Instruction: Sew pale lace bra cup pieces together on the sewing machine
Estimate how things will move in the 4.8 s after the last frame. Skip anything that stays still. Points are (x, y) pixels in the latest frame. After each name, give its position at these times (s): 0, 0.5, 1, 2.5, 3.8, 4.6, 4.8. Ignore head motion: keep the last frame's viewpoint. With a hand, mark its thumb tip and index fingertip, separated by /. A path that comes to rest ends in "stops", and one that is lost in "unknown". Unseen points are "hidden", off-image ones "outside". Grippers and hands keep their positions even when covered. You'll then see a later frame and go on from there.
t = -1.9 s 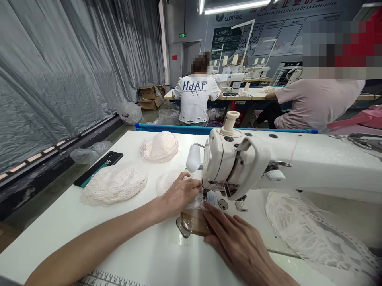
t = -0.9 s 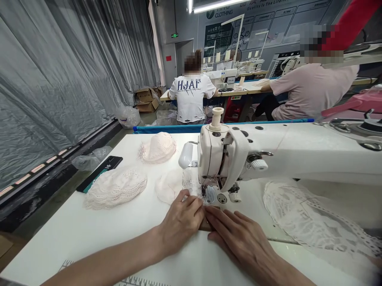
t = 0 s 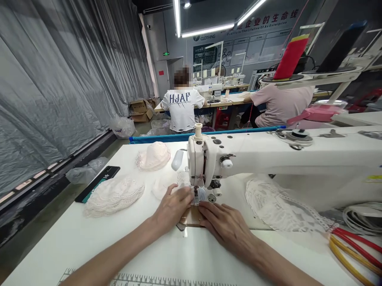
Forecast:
pale lace bra cup piece: (172, 185) (177, 250) outside outside outside outside outside
left hand: (186, 200)/(193, 194) (162, 253)/(168, 263) outside outside outside outside outside
right hand: (202, 217)/(199, 212) (176, 274)/(172, 246) unknown

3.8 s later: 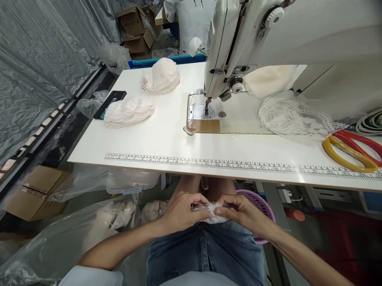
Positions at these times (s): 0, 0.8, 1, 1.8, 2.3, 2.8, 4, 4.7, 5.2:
pale lace bra cup piece: (213, 213) (212, 216) (212, 217) (214, 217) (210, 216) (210, 215) (210, 212) (180, 146) (189, 135)
left hand: (214, 215)/(210, 208) (213, 215)/(209, 214) (214, 216)/(210, 213) (213, 217)/(210, 213) (209, 211)/(206, 212) (208, 212)/(205, 214) (211, 217)/(208, 210) (203, 126)/(198, 130) (206, 116)/(203, 118)
right hand: (215, 210)/(218, 216) (212, 214)/(211, 212) (214, 213)/(214, 214) (213, 209)/(217, 211) (213, 218)/(213, 214) (214, 220)/(216, 221) (210, 210)/(216, 217) (196, 141)/(211, 148) (221, 119)/(212, 123)

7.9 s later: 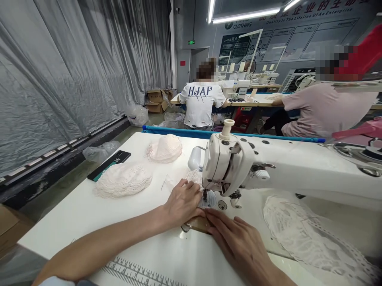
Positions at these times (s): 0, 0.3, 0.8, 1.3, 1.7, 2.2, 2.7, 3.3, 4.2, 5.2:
pale lace bra cup piece: (185, 184) (192, 214) (230, 255) (229, 246) (218, 216) (217, 210) (217, 207) (218, 207) (216, 204) (220, 206)
left hand: (207, 207)/(198, 198) (195, 221)/(200, 227) (199, 219)/(215, 222) (207, 225)/(212, 228) (198, 210)/(203, 213) (201, 214)/(203, 217) (200, 209)/(208, 212) (199, 208)/(204, 214) (200, 210)/(209, 206) (197, 205)/(207, 204)
right hand: (215, 223)/(206, 213) (214, 234)/(211, 213) (227, 216)/(219, 214) (220, 226)/(216, 218) (213, 217)/(208, 197) (210, 245)/(209, 219) (221, 224)/(209, 224) (215, 228)/(211, 231) (211, 229)/(211, 208) (213, 240)/(213, 225)

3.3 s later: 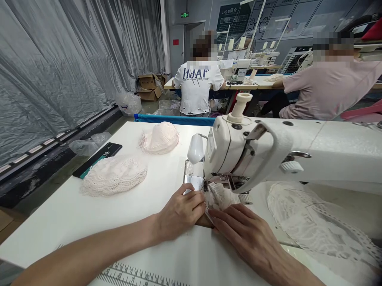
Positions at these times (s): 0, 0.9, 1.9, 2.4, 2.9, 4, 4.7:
pale lace bra cup piece: (221, 200) (219, 197) (223, 199) (221, 197) (227, 195) hidden hidden
left hand: (200, 203)/(205, 208) (201, 204)/(210, 199) (197, 199)/(208, 197) (195, 195)/(206, 192) (191, 194)/(206, 189) unknown
right hand: (218, 224)/(214, 227) (215, 226)/(213, 202) (219, 240)/(217, 221) (219, 232)/(217, 217) (219, 203)/(218, 197) unknown

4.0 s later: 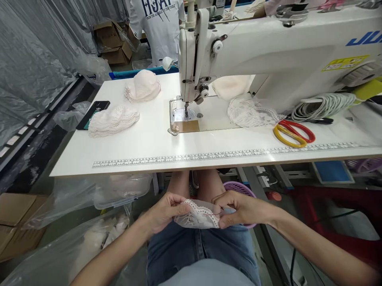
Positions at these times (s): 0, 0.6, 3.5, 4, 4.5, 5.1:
pale lace bra cup piece: (199, 215) (200, 218) hidden hidden hidden (194, 199)
white lace and mesh cup piece: (252, 113) (252, 113) (239, 118) (234, 186) (209, 198) (203, 205)
left hand: (192, 206)/(194, 209) (196, 213)/(195, 214) unknown
right hand: (219, 229)/(217, 226) (214, 225)/(214, 225) (224, 105)/(223, 104) (231, 172)/(231, 178) (202, 189)/(204, 188) (197, 191)/(201, 193)

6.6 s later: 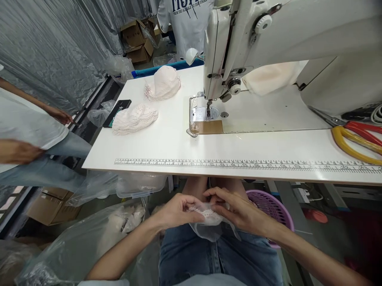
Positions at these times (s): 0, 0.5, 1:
pale lace bra cup piece: (208, 218) (207, 220) (210, 228)
white lace and mesh cup piece: (212, 223) (210, 224) (213, 231)
left hand: (207, 216)/(206, 214) (203, 222)/(203, 221) (207, 228)/(208, 225)
right hand: (214, 207)/(204, 194) (217, 215)/(207, 203) (223, 234)/(217, 223)

